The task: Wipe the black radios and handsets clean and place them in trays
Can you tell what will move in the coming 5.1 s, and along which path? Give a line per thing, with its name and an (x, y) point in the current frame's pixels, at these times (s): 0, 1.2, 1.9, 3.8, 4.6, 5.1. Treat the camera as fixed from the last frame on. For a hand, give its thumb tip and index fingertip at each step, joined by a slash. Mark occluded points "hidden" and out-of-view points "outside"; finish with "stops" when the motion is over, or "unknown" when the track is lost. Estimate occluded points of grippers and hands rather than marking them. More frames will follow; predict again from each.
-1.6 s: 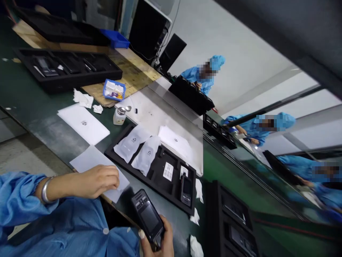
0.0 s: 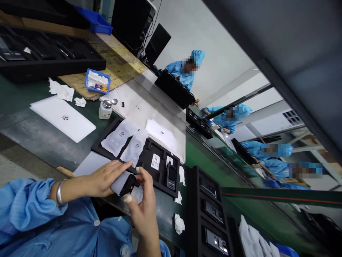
black radio with screen: (126, 184) (152, 158) (154, 161) stops
black radio with screen: (172, 176) (172, 176) (172, 173) (142, 203) (134, 200) (126, 187)
translucent plastic bag: (104, 173) (155, 155) (156, 158) stops
translucent plastic bag: hidden hidden hidden (93, 156) (108, 174) (102, 168)
left hand: (118, 184)/(131, 162) (169, 159)/(167, 138) (183, 176)/(183, 159) (108, 169)/(106, 174) (122, 171)/(125, 170) (106, 188)/(128, 170)
right hand: (126, 191)/(138, 169) (165, 207)/(161, 204) (162, 213)/(158, 207) (139, 213)/(154, 205) (127, 210)/(140, 196) (118, 194)/(130, 179)

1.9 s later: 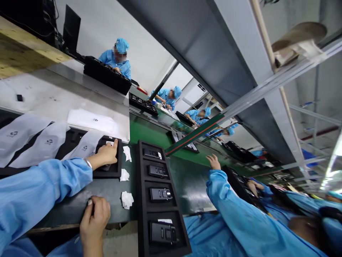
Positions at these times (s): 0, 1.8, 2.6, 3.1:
black radio with screen: (108, 158) (60, 208) (48, 211) (24, 203)
left hand: (119, 156)/(117, 141) outside outside/(19, 182) outside/(17, 180)
right hand: (93, 204)/(89, 200) (43, 224)/(77, 201) (25, 231)/(52, 202) outside/(24, 189)

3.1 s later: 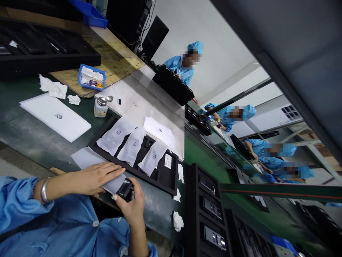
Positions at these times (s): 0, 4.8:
black radio in translucent bag: (131, 147) (212, 144)
translucent plastic bag: (153, 157) (230, 147)
translucent plastic bag: (98, 168) (243, 151)
black foam tray: (138, 155) (220, 146)
left hand: (102, 188)/(124, 170) (145, 143)/(147, 139)
right hand: (115, 194)/(127, 178) (205, 141)/(204, 142)

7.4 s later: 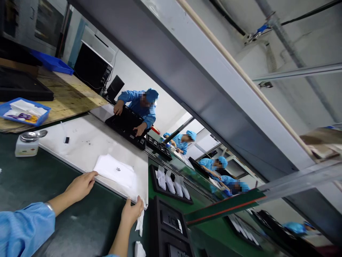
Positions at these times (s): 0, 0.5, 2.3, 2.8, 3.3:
left hand: (93, 180)/(98, 176) (94, 179)/(98, 176) (91, 176)/(100, 169) (94, 175)/(99, 175) (95, 174)/(98, 175)

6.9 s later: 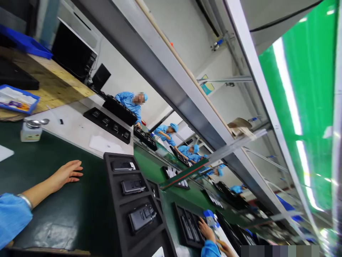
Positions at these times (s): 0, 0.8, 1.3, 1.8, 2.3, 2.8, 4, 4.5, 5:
black radio with belt clip: hidden (108, 211) (108, 211) (108, 205) (116, 207) (97, 191) (95, 198) (98, 203) (98, 202)
black radio with belt clip: (142, 217) (142, 217) (142, 217) (89, 194) (94, 188) (90, 189) (86, 196) (86, 204) (89, 198)

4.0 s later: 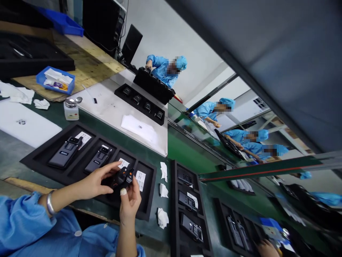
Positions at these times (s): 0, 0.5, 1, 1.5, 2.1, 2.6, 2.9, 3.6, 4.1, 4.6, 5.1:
black radio with belt clip: (127, 179) (129, 185) (130, 183) (126, 191) (124, 197) (126, 193) (147, 184) (147, 170) (144, 175) stops
black radio with belt clip: (118, 177) (118, 185) (120, 179) (115, 182) (112, 187) (114, 184) (122, 169) (134, 162) (126, 164) stops
left hand: (112, 188)/(121, 163) (107, 190)/(121, 172) (111, 185)/(120, 168) (117, 174)/(122, 169) (115, 178)/(121, 174) (117, 176)/(120, 175) (123, 163)/(126, 157) (132, 164)/(137, 150) (96, 160)/(99, 144) (95, 167)/(93, 144) (81, 159)/(85, 146)
right hand: (125, 189)/(132, 174) (119, 199)/(133, 181) (121, 191)/(131, 178) (135, 183)/(131, 180) (135, 187)/(129, 180) (136, 184)/(134, 179) (201, 204)/(198, 194) (143, 170)/(150, 161) (152, 171)/(155, 168) (150, 172)/(152, 170) (121, 173)/(127, 164)

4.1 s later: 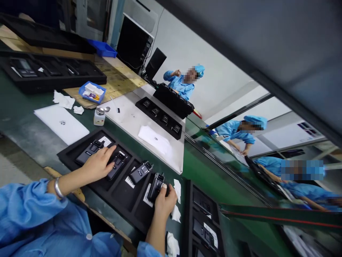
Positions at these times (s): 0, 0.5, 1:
left hand: (114, 163)/(118, 149) (112, 169)/(113, 148) (102, 160)/(107, 148)
right hand: (165, 185)/(168, 183) (163, 187)/(165, 185) (135, 180)/(141, 173)

